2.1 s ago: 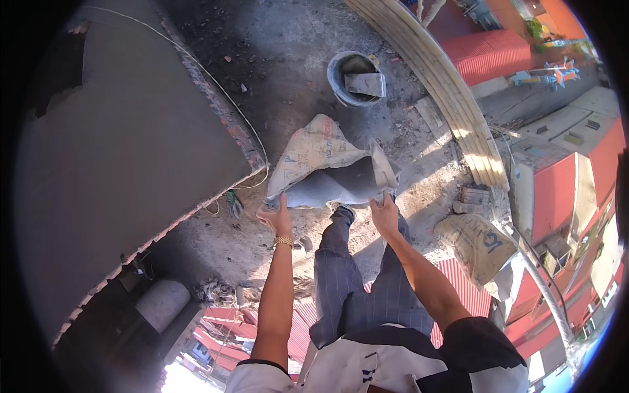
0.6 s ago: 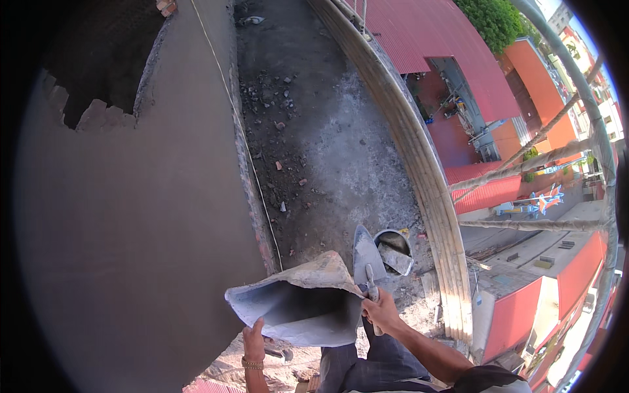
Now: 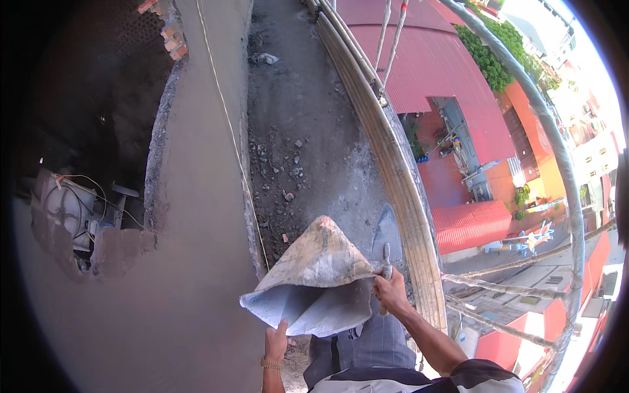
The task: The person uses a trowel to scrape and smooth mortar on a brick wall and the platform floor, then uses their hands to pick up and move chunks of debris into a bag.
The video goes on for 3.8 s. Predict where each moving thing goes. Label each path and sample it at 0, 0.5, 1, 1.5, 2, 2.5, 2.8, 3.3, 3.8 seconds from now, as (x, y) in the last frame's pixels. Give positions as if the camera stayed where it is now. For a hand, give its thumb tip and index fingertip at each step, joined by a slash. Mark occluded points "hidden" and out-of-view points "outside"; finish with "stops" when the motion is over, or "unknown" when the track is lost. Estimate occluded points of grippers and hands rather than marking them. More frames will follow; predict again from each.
woven cement bag: (313, 280) (295, 184) (290, 115) (307, 56) (323, 50) (322, 55) stops
pointed steel trowel: (387, 246) (351, 129) (328, 59) (333, 23) (342, 26) (361, 61) (364, 100) (366, 118) (353, 122)
left hand: (285, 321)/(290, 335) (262, 201)/(267, 211) (267, 112)/(273, 119) (294, 50)/(294, 54) (319, 47)/(317, 54) (326, 46)/(324, 56) (328, 140)/(319, 151) (359, 173)/(358, 184) (318, 174)/(317, 177)
right hand: (373, 284)/(373, 280) (349, 152)/(348, 153) (325, 71)/(324, 73) (331, 30)/(331, 30) (340, 33)/(341, 35) (359, 64)/(362, 68) (377, 97)/(374, 98) (366, 124)/(372, 127) (349, 126)/(353, 130)

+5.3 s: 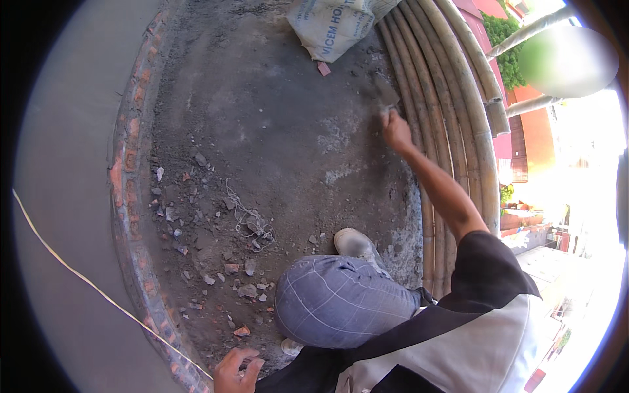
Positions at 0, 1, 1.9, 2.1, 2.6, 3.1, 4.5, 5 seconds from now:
pointed steel trowel: (385, 96) (196, 196) (171, 203) (198, 60) (167, 196) (200, 220) (204, 305) (218, 369)
pale yellow electrical cable: (103, 293) (103, 293) (106, 310) (161, 318) (161, 318) (161, 318) (158, 272) (189, 326)
left hand: (259, 362)/(256, 357) (235, 325)/(236, 331) (208, 386)/(204, 384) outside (276, 389)/(273, 387) (219, 357)/(221, 356) (191, 325)/(177, 319) (230, 363)/(227, 349)
right hand: (382, 113)/(389, 115) (210, 210)/(217, 201) (198, 188)/(197, 182) (205, 72)/(210, 71) (192, 210)/(186, 198) (226, 220)/(213, 210) (226, 301)/(221, 288) (231, 365)/(223, 359)

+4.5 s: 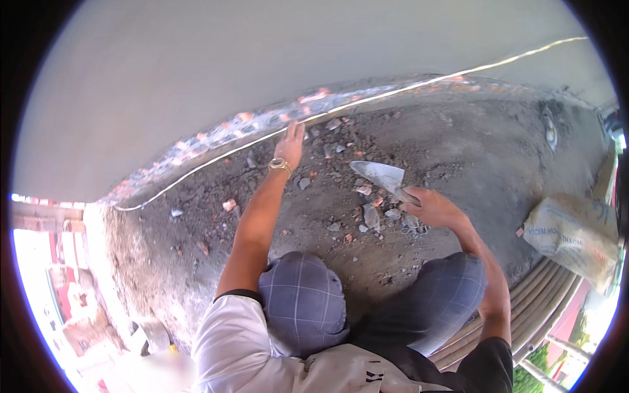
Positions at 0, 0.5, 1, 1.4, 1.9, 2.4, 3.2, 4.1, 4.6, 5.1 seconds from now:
pointed steel trowel: (383, 178) (274, 183) (187, 208) (262, 196) (150, 242) (174, 203) (158, 250) (242, 210) (285, 189) (335, 165)
pale yellow electrical cable: (344, 106) (275, 136) stops
left hand: (296, 143)/(300, 126) (291, 201)/(314, 197) (200, 216)/(198, 221) (257, 217)/(251, 221) (159, 245)/(160, 248) (182, 214)/(180, 217) (166, 266)/(166, 272) (253, 225)/(247, 230) (265, 192)/(262, 190) (331, 186)/(332, 179)
right hand: (407, 207)/(409, 199) (304, 207)/(299, 193) (398, 193)/(396, 186) (389, 185)/(386, 178) (433, 186)/(433, 183) (418, 181)/(420, 180) (408, 191)/(404, 185) (398, 191)/(390, 183) (386, 189)/(379, 182) (395, 185)/(387, 177)

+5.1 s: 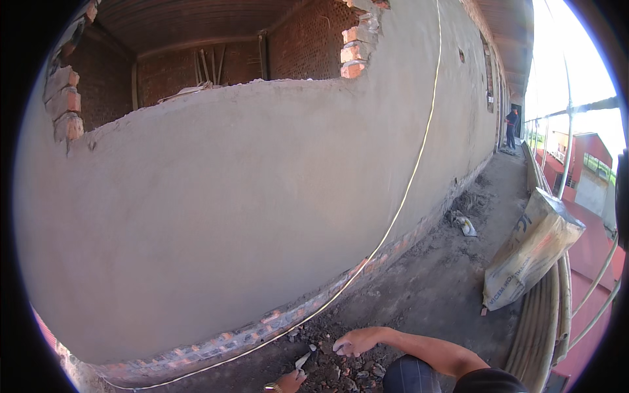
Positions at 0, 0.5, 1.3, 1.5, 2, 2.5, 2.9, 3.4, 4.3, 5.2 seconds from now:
pointed steel trowel: (302, 363) (298, 384) (285, 342) (333, 382) (372, 371) (351, 371) (401, 372) (400, 330) (554, 364) (527, 293)
small broken brick chunk: hidden hidden hidden hidden hidden hidden (300, 355) (340, 328) (315, 29) (331, 25)
left hand: (305, 378)/(304, 373) (313, 391)/(304, 392) outside/(289, 383) outside outside (314, 349)/(318, 339) (298, 357)/(301, 349) (349, 337)/(345, 321) (302, 27)/(314, 33) (324, 21)/(328, 29)
right hand: (340, 353)/(335, 352) (333, 357)/(329, 357) (299, 360)/(304, 363) (355, 376)/(358, 373) (390, 368)/(398, 366) (374, 375)/(375, 367) (420, 384)/(422, 375) (415, 353)/(418, 351) unknown

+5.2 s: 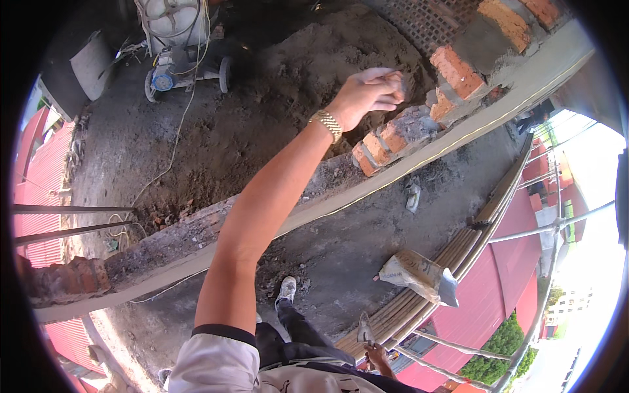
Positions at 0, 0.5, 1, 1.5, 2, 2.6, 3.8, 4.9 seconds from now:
pointed steel trowel: (365, 331) (424, 125) (325, 240) (292, 318) (344, 330) (325, 291) (324, 299) (448, 288)
small broken brick chunk: (402, 86) (257, 262) (207, 361) (63, 300) hidden hidden hidden hidden
left hand: (395, 82)/(396, 76) (246, 267)/(255, 257) (201, 363)/(209, 360) (67, 300)/(59, 289) (191, 333)/(193, 329) (259, 284)/(254, 286) (315, 280)/(306, 283) (439, 274)/(432, 275)
right hand: (365, 346)/(366, 348) (437, 164)/(435, 147) (344, 273)/(344, 253) (307, 337)/(309, 323) (347, 344)/(350, 346) (328, 297)/(331, 297) (325, 310)/(326, 312) (458, 291)/(457, 295)

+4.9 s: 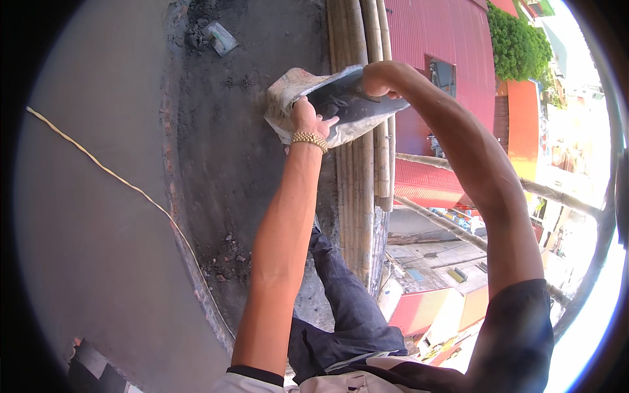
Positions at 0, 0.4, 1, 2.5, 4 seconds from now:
pointed steel trowel: (349, 98) (385, 126) (246, 202) (256, 244) (242, 219)
left hand: (306, 97)/(307, 100) (340, 178)/(334, 180) (240, 285)/(250, 290) (233, 238)/(237, 238) (256, 287)/(269, 287)
right hand: (376, 83)/(383, 87) (410, 167)/(411, 148) (254, 207)/(256, 203) (267, 259)/(275, 254) (254, 221)/(257, 216)

